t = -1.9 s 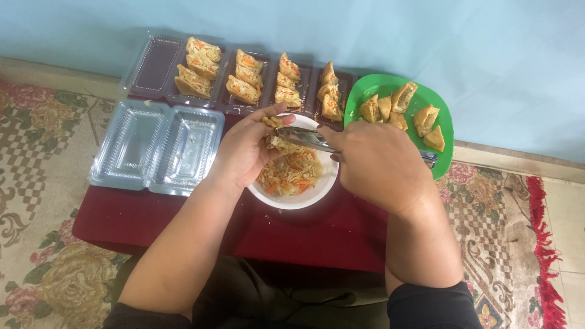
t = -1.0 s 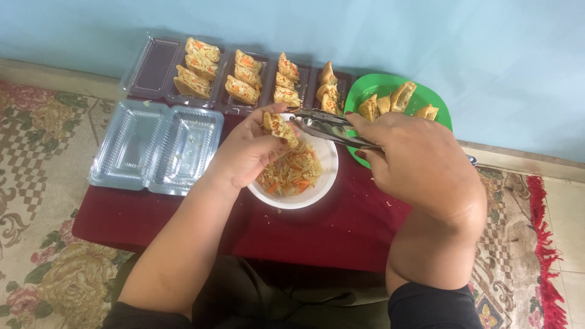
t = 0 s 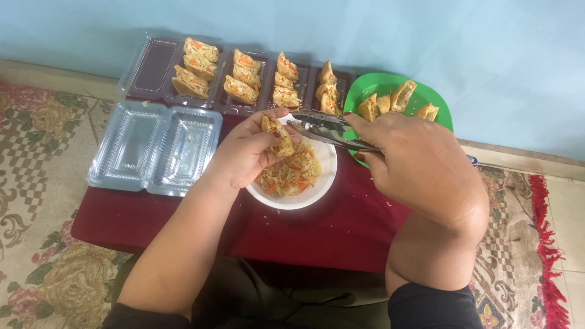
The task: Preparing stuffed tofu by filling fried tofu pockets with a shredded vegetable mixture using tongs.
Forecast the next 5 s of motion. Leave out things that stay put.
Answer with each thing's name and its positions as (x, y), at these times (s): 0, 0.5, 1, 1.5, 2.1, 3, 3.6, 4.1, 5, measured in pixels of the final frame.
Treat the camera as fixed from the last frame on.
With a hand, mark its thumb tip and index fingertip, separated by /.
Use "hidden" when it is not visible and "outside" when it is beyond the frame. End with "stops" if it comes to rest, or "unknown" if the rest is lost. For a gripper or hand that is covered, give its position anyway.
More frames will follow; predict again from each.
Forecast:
metal tongs: (340, 132) (341, 135) (348, 140) (340, 149) (324, 149) (311, 157) (331, 168) (332, 164) (293, 161)
fried tofu pocket: (278, 136) (279, 140) (277, 135) (273, 127) (265, 125) (249, 142) (257, 146) (257, 143) (251, 143)
left hand: (275, 140)/(283, 110) (271, 142)/(286, 112) (273, 142)/(283, 108) (281, 137)/(280, 109) (286, 136)/(277, 109) (258, 145)/(247, 120) (254, 153)/(254, 123) (253, 151)/(254, 117) (246, 143)/(243, 125)
right hand: (377, 149)/(352, 119) (380, 152)/(355, 118) (388, 157)/(359, 121) (369, 167)/(343, 138) (339, 158)/(324, 147) (332, 168)/(335, 165) (350, 183)/(336, 166) (349, 182)/(341, 154) (310, 178)/(305, 158)

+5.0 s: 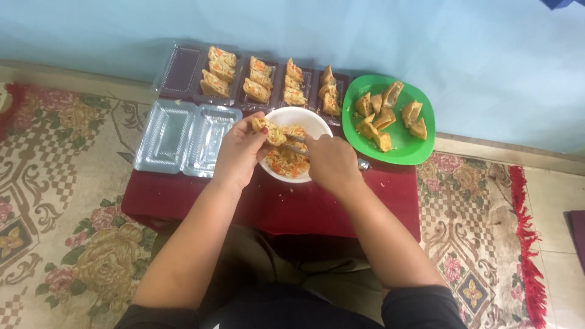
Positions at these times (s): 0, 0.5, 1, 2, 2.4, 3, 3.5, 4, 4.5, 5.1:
metal tongs: (303, 146) (329, 142) (317, 147) (340, 144) (322, 160) (322, 158) (328, 143) (342, 137) (337, 157) (327, 157)
fried tofu pocket: (269, 130) (268, 130) (275, 127) (280, 130) (276, 124) (271, 123) (281, 133) (279, 131) (274, 129) (271, 128)
left hand: (266, 130)/(261, 115) (265, 133)/(262, 116) (277, 133)/(275, 117) (277, 132)/(278, 122) (276, 121)/(276, 115) (277, 124)/(271, 113) (277, 120)/(284, 122) (285, 132)/(283, 122) (277, 134)/(276, 118) (269, 123)/(270, 116)
right hand: (318, 160)/(313, 144) (340, 156)/(332, 141) (330, 164)/(324, 142) (357, 161)/(349, 136) (339, 172)/(327, 156) (337, 166)/(326, 157) (346, 155)/(333, 135) (363, 158)/(353, 131) (359, 169)/(345, 150) (352, 161)/(346, 162)

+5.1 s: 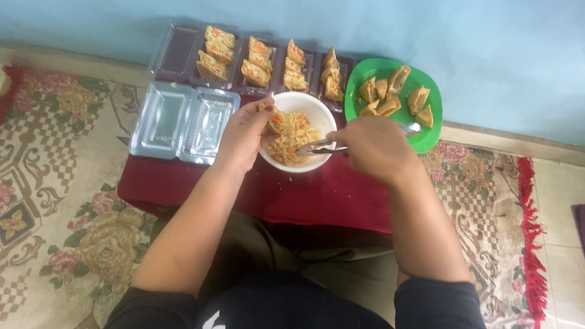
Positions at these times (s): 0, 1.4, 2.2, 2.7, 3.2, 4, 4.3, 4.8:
metal tongs: (329, 146) (333, 136) (341, 142) (331, 134) (325, 135) (337, 144) (322, 126) (319, 128)
left hand: (270, 110)/(270, 103) (277, 124)/(277, 103) (279, 127)/(279, 105) (276, 127)/(279, 103) (274, 133)/(276, 102) (266, 119)/(270, 101) (267, 119)/(269, 101) (263, 102)/(265, 94)
right hand: (354, 151)/(348, 152) (348, 151)/(341, 133) (356, 162)/(348, 136) (343, 152)/(337, 127) (335, 150)/(328, 130) (352, 161)/(344, 136) (340, 135)/(334, 122) (340, 140)/(329, 128)

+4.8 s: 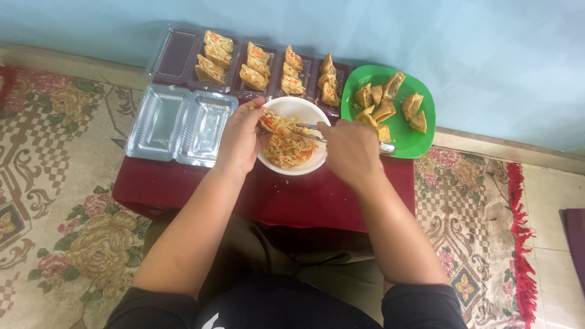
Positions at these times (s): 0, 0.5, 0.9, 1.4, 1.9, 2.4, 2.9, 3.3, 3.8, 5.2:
metal tongs: (316, 133) (321, 133) (327, 130) (330, 138) (328, 152) (338, 153) (339, 152) (341, 149) (338, 157) (336, 150)
fried tofu pocket: (267, 122) (271, 123) (269, 118) (272, 116) (273, 115) (276, 118) (276, 118) (284, 125) (277, 115) (271, 120)
left hand: (261, 107)/(264, 99) (263, 109)/(270, 102) (273, 118)/(268, 106) (279, 122)/(274, 103) (278, 123)/(276, 99) (277, 121)/(276, 103) (281, 117)/(279, 106) (275, 105)/(279, 105) (287, 124)/(280, 104) (275, 124)/(268, 109)
right hand: (337, 144)/(327, 132) (335, 146)/(326, 127) (344, 148)/(336, 124) (348, 157)/(338, 133) (346, 163)/(330, 146) (354, 173)/(346, 144) (351, 174)/(346, 142) (350, 173)/(349, 141) (347, 183)/(346, 148) (328, 168)/(341, 136)

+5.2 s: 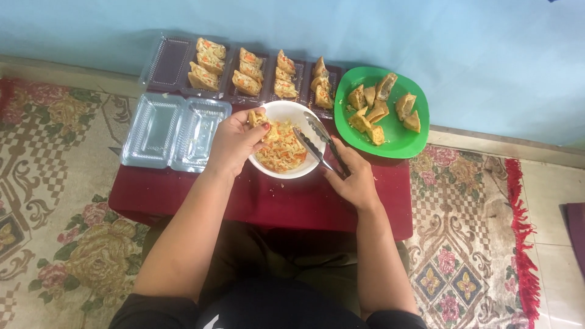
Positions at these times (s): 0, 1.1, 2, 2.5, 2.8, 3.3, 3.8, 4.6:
metal tongs: (328, 152) (328, 153) (301, 138) (307, 137) (324, 133) (310, 139) (310, 134) (316, 134)
left hand: (266, 128)/(259, 113) (267, 117)/(266, 116) (249, 106)/(250, 103) (240, 105)/(246, 103) (246, 107)/(252, 105) (254, 113)/(260, 111) (268, 124)/(258, 113) (260, 133)/(258, 114)
right hand: (321, 170)/(333, 138) (320, 169)/(333, 137) (314, 151)/(308, 135) (323, 149)/(312, 136) (342, 149)/(330, 126) (323, 154)/(314, 128) (321, 147)/(317, 130) (332, 151)/(323, 131)

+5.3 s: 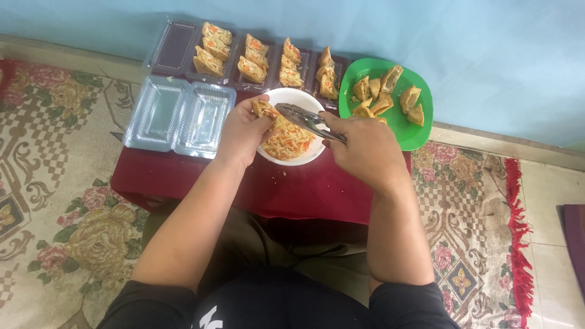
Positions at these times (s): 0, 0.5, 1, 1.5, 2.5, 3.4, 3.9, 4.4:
metal tongs: (317, 125) (311, 131) (328, 128) (320, 128) (329, 123) stops
fried tofu pocket: (265, 111) (267, 111) (269, 110) (271, 111) (267, 112) (206, 88) (210, 95) (210, 97)
left hand: (269, 123)/(266, 100) (271, 125)/(269, 101) (279, 115)/(271, 101) (274, 112)/(275, 98) (270, 112)/(270, 98) (200, 90)/(194, 78) (207, 93)/(199, 85) (207, 99)/(199, 86)
right hand: (333, 142)/(322, 119) (325, 148)/(315, 126) (333, 151)/(333, 122) (323, 153)/(325, 121) (322, 145)/(334, 114) stops

